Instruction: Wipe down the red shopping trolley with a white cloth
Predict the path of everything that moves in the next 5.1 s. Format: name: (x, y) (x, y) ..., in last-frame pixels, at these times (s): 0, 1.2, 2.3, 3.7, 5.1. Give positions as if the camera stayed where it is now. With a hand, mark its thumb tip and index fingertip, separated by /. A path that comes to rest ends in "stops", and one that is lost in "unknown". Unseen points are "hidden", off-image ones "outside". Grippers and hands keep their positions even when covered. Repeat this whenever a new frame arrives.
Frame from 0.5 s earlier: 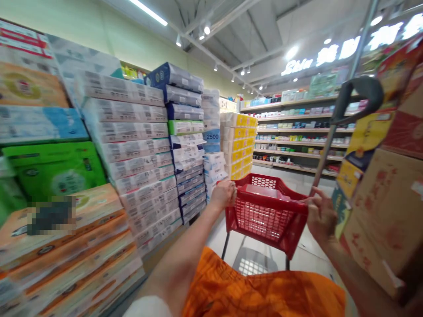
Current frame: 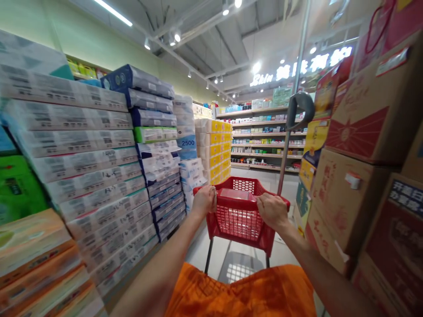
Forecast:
red shopping trolley: (239, 214) (238, 212) (226, 212) (219, 212) (227, 209)
white cloth: hidden (231, 205) (242, 198) (240, 194) (245, 193)
left hand: (220, 189)/(224, 191) (236, 196)/(238, 194) (237, 194)/(238, 196) (237, 196)/(237, 191) (240, 194)/(242, 189)
right hand: (258, 198)/(258, 204) (261, 197)/(254, 197) (252, 193)/(252, 201) (250, 198)/(250, 185) (254, 195)/(252, 185)

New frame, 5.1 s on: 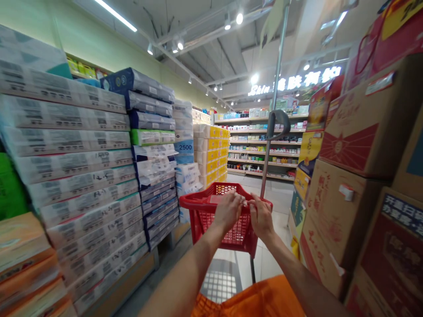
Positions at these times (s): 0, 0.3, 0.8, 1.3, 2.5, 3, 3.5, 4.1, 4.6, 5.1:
red shopping trolley: (223, 217) (227, 218) (227, 217) (228, 218) (232, 217) (230, 218) (230, 219) (231, 219) (220, 220) (212, 218)
white cloth: (242, 202) (231, 200) (241, 201) (243, 200) (238, 199) (238, 201) (242, 202) (224, 205) (240, 214) (228, 208)
left hand: (237, 203)/(239, 197) (227, 198)/(230, 195) (234, 201)/(237, 196) (237, 205)/(240, 199) (233, 200)/(235, 195) (232, 203)/(235, 197) (236, 204)/(239, 198) (223, 205)/(223, 209) (235, 211)/(240, 208) (229, 209)/(233, 205)
right hand: (252, 204)/(250, 193) (250, 202)/(247, 192) (253, 203)/(250, 192) (255, 203)/(253, 194) (256, 204)/(251, 196) (257, 204)/(252, 198) (257, 204)/(253, 198) (270, 201)/(267, 195) (255, 207)/(246, 203) (261, 203)/(253, 204)

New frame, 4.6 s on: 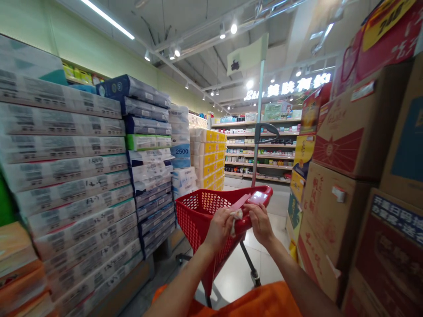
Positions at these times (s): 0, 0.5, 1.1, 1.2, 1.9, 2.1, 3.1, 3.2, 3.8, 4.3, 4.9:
red shopping trolley: (215, 225) (207, 222) (203, 229) (202, 229) (208, 231) (209, 228) (209, 223) stops
white cloth: (235, 217) (224, 213) (223, 216) (229, 215) (176, 222) (200, 221) (202, 222) (205, 224) (254, 217) (240, 240) (233, 243)
left hand: (230, 215)/(235, 212) (225, 214)/(228, 209) (215, 220)/(219, 212) (220, 220)/(224, 212) (177, 226)/(182, 219) (191, 227)/(196, 220) (197, 224)/(197, 214) (209, 222)/(210, 214) (214, 245)/(216, 233) (215, 253)/(217, 239) (237, 240)/(240, 243)
right hand: (250, 210)/(242, 207) (256, 206)/(249, 208) (255, 206)/(252, 210) (256, 205)/(254, 211) (262, 206)/(259, 210) (262, 206)/(259, 209) (226, 224)/(226, 207) (209, 234)/(210, 215) (258, 234)/(246, 227) (245, 246)/(234, 241) (238, 258)/(232, 240)

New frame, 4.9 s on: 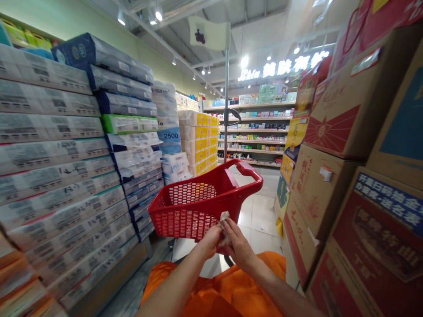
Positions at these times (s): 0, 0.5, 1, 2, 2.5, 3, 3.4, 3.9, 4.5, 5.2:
white cloth: (225, 225) (228, 229) (228, 225) (227, 219) (201, 235) (159, 232) (160, 231) (180, 214) (201, 226) (220, 205)
left hand: (228, 222)/(231, 225) (218, 235)/(221, 218) (229, 221)/(230, 225) (205, 235)/(207, 224) (178, 247)/(179, 232) (142, 262)/(143, 247) (143, 257)/(144, 241) (162, 248)/(162, 232) (180, 239)/(180, 223) (203, 231)/(204, 217)
right hand: (229, 238)/(223, 223) (237, 229)/(228, 223) (230, 238)/(226, 222) (232, 220)/(222, 216) (198, 237)/(190, 234) (156, 239)/(150, 237) (161, 238)/(156, 235) (183, 227)/(175, 222) (203, 230)/(193, 227) (222, 219)/(215, 213)

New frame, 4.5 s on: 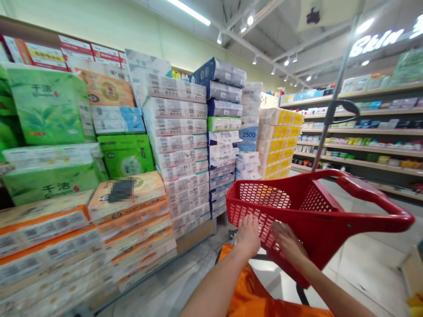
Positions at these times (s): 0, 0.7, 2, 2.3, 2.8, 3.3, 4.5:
white cloth: (277, 230) (307, 218) (355, 209) (314, 224) (283, 232) (237, 194) (238, 197)
left hand: (257, 233)/(256, 218) (281, 237)/(283, 223) (297, 237)/(300, 222) (286, 236)/(287, 221) (287, 232)/(291, 238) (229, 214)/(232, 218) (232, 210)/(237, 217)
right hand: (279, 236)/(268, 227) (308, 236)/(298, 225) (361, 227)/(343, 212) (321, 241)/(308, 230) (290, 243)/(283, 228) (239, 203)/(232, 197) (240, 209)/(234, 203)

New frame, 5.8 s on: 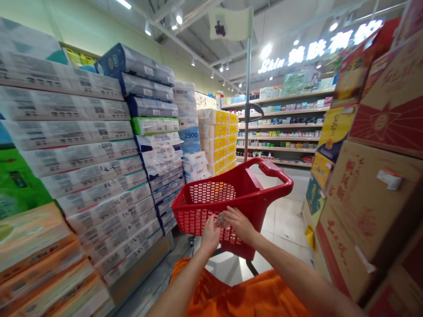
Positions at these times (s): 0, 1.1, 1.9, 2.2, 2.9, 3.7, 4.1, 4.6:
white cloth: (223, 218) (258, 200) (183, 217) (184, 233) (223, 230) (252, 235) (261, 222) (258, 196)
left hand: (221, 228)/(220, 219) (234, 231)/(234, 223) (184, 241)/(182, 232) (174, 247)/(173, 237) (214, 231)/(212, 220) (239, 230)/(238, 219) (240, 222)/(240, 209) (233, 216)/(232, 198)
right hand: (228, 223)/(220, 219) (261, 208)/(252, 200) (187, 223)/(181, 219) (186, 236)/(181, 233) (227, 229)/(218, 226) (252, 229)/(247, 225) (266, 217)/(258, 211) (262, 189)/(257, 186)

